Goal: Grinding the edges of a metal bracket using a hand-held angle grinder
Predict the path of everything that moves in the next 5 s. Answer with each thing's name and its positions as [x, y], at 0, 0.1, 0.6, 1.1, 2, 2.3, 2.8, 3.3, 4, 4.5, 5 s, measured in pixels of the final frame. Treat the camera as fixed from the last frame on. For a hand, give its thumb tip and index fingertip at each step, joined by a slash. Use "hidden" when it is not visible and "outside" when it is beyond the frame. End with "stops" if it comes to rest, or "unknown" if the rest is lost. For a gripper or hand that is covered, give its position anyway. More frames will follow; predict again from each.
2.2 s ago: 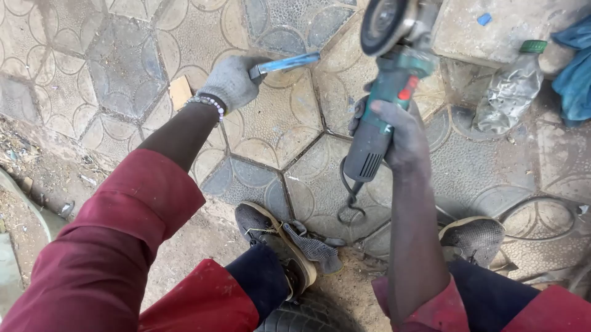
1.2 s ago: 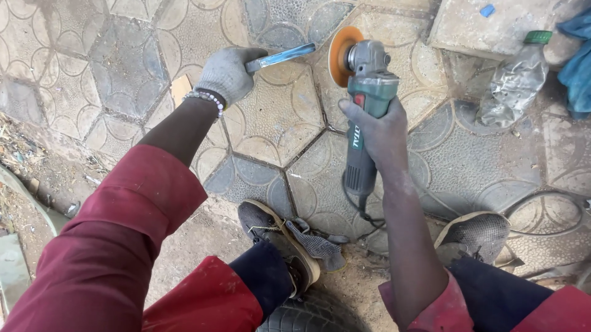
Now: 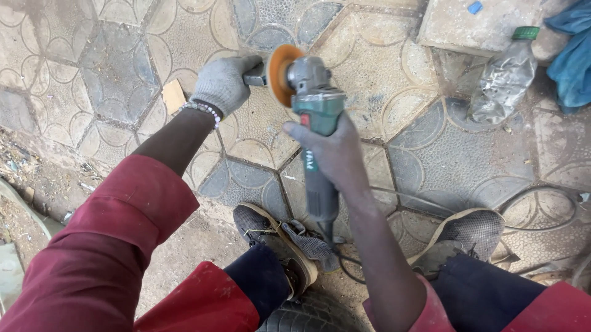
green angle grinder with orange disc: [318, 118] [304, 122] [328, 107] [313, 119] [355, 99] [344, 94] [346, 105] [273, 140] [300, 122] [318, 109] [293, 125]
flat shiny metal bracket plate: [259, 77] [273, 65] [270, 70] [261, 73] [274, 69] [272, 70] [273, 70] [279, 67] [246, 81] [262, 79] [291, 54]
left hand: [244, 78]/[260, 60] [248, 72]/[261, 58] [248, 75]/[260, 61] [239, 80]/[258, 63] [242, 81]/[258, 58] [242, 86]/[260, 61] [243, 84]/[259, 60] [253, 91]/[254, 59] [250, 80]/[257, 65] [242, 82]/[258, 60] [238, 77]/[253, 60]
right hand: [285, 129]/[300, 117] [273, 133]/[286, 121] [306, 107]/[315, 103] [285, 123]/[298, 109] [323, 102]/[349, 95] [312, 100]/[345, 92] [315, 110]/[337, 98] [232, 155]/[274, 138] [263, 135]/[285, 123] [283, 115]/[302, 100] [257, 136]/[282, 125]

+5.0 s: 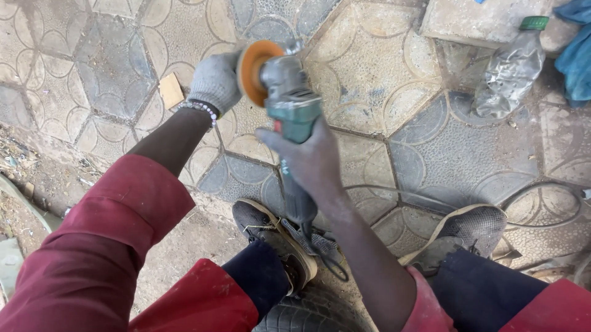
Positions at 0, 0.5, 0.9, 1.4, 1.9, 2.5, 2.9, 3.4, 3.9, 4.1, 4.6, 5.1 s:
green angle grinder with orange disc: [294, 124] [315, 108] [282, 131] [336, 99] [337, 96] [306, 109] [311, 103] [303, 109] [337, 109] [301, 123] [327, 111] [269, 141]
flat shiny metal bracket plate: [292, 49] [257, 71] [286, 59] [269, 69] [267, 65] [249, 71] [252, 71] [247, 69] [273, 56] [293, 46] [266, 67] [279, 62]
left hand: [237, 73]/[253, 55] [239, 77]/[254, 53] [240, 73]/[237, 79] [239, 78]/[256, 54] [239, 77]/[257, 53] [241, 70]/[260, 62] [239, 77]/[260, 56] [240, 70]/[261, 54] [239, 72]/[259, 53] [247, 69]/[258, 57] [240, 74]/[254, 54] [243, 149]/[246, 115]
right hand: [257, 135]/[282, 123] [279, 116]/[301, 101] [247, 143]/[273, 129] [302, 102]/[318, 96] [302, 106]/[340, 94] [272, 128]/[313, 106] [276, 122]/[321, 103] [270, 127]/[315, 105] [302, 117]/[333, 107] [266, 137]/[288, 122] [296, 111]/[312, 111] [235, 154]/[262, 139]

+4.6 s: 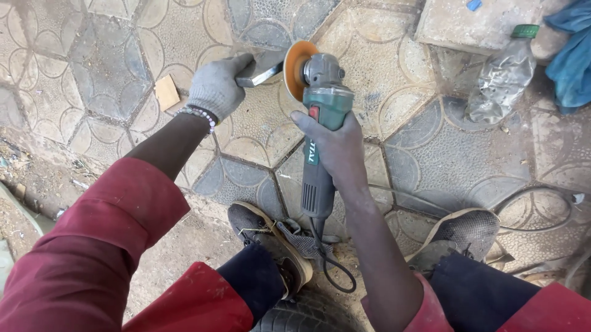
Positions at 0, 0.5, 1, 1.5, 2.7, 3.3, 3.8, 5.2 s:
green angle grinder with orange disc: [324, 113] [266, 144] [322, 118] [295, 127] [343, 106] [333, 105] [292, 122] [300, 124]
flat shiny metal bracket plate: [263, 69] [277, 64] [263, 73] [242, 83] [261, 66] [260, 68] [298, 71] [241, 71]
left hand: [237, 75]/[251, 55] [240, 151]/[242, 117] [244, 80]/[253, 59] [242, 81]/[248, 69] [224, 69]/[251, 50] [231, 69]/[256, 50] [241, 70]/[259, 54] [231, 71]/[257, 54]
right hand: [293, 114]/[309, 113] [232, 156]/[259, 141] [287, 121]/[304, 116] [251, 135]/[282, 125] [312, 119]/[342, 107] [302, 120]/[338, 105] [257, 140]/[289, 126] [266, 133]/[285, 122]

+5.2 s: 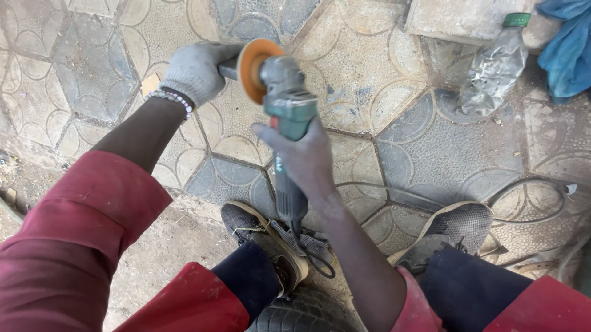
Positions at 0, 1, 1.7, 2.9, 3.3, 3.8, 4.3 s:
green angle grinder with orange disc: [290, 120] [289, 122] [339, 104] [387, 89] [376, 93] [366, 94] [376, 99]
flat shiny metal bracket plate: [230, 66] [231, 70] [239, 69] [267, 82] [265, 60] [262, 56] [274, 60]
left hand: [219, 67]/[246, 48] [228, 65]/[244, 49] [214, 66]/[221, 48] [246, 60]/[245, 61] [241, 83]/[241, 72] [234, 66]/[236, 28] [254, 81]/[254, 63]
right hand: [254, 130]/[275, 118] [252, 132]/[271, 120] [313, 101]/[326, 100] [361, 81]/[369, 88] [345, 90]/[356, 88] [338, 92]/[350, 89] [350, 99]/[361, 98]

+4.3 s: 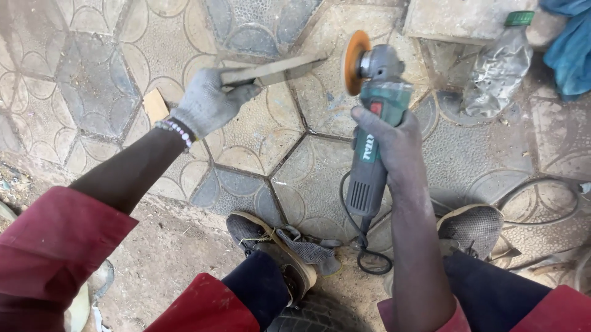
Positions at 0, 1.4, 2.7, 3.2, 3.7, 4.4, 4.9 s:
green angle grinder with orange disc: [380, 109] hidden [358, 118] [354, 115] [366, 144] [388, 91] [386, 94]
flat shiny metal bracket plate: [275, 71] [303, 74] [290, 88] [288, 86] [305, 84] [293, 72] [296, 74]
left hand: [256, 93]/[256, 75] [277, 95]/[283, 81] [265, 122]/[286, 89] [270, 123]/[288, 87] [273, 116]/[289, 94] [275, 90]/[284, 76] [275, 93]/[295, 75]

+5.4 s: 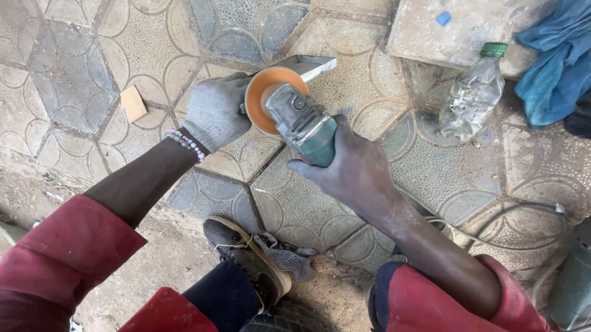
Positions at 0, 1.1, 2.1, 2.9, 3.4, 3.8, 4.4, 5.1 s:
green angle grinder with orange disc: [314, 140] [315, 143] [345, 146] [355, 139] [353, 140] [362, 121] [366, 108] [360, 106]
flat shiny metal bracket plate: [303, 69] [310, 67] [291, 65] [301, 64] [301, 63] [287, 66] [287, 82] [281, 88]
left hand: [253, 101]/[258, 97] [254, 106]/[254, 100] [260, 99]/[269, 84] [272, 87]/[290, 72] [275, 85]/[289, 71] [275, 82]/[286, 71] [274, 92]/[291, 76] [278, 94]/[283, 82]
right hand: [297, 163]/[331, 128] [302, 164]/[337, 130] [313, 165]/[356, 139] [323, 167]/[356, 137] [323, 172]/[356, 139] [329, 149]/[359, 119] [333, 139]/[363, 107] [322, 137]/[356, 108]

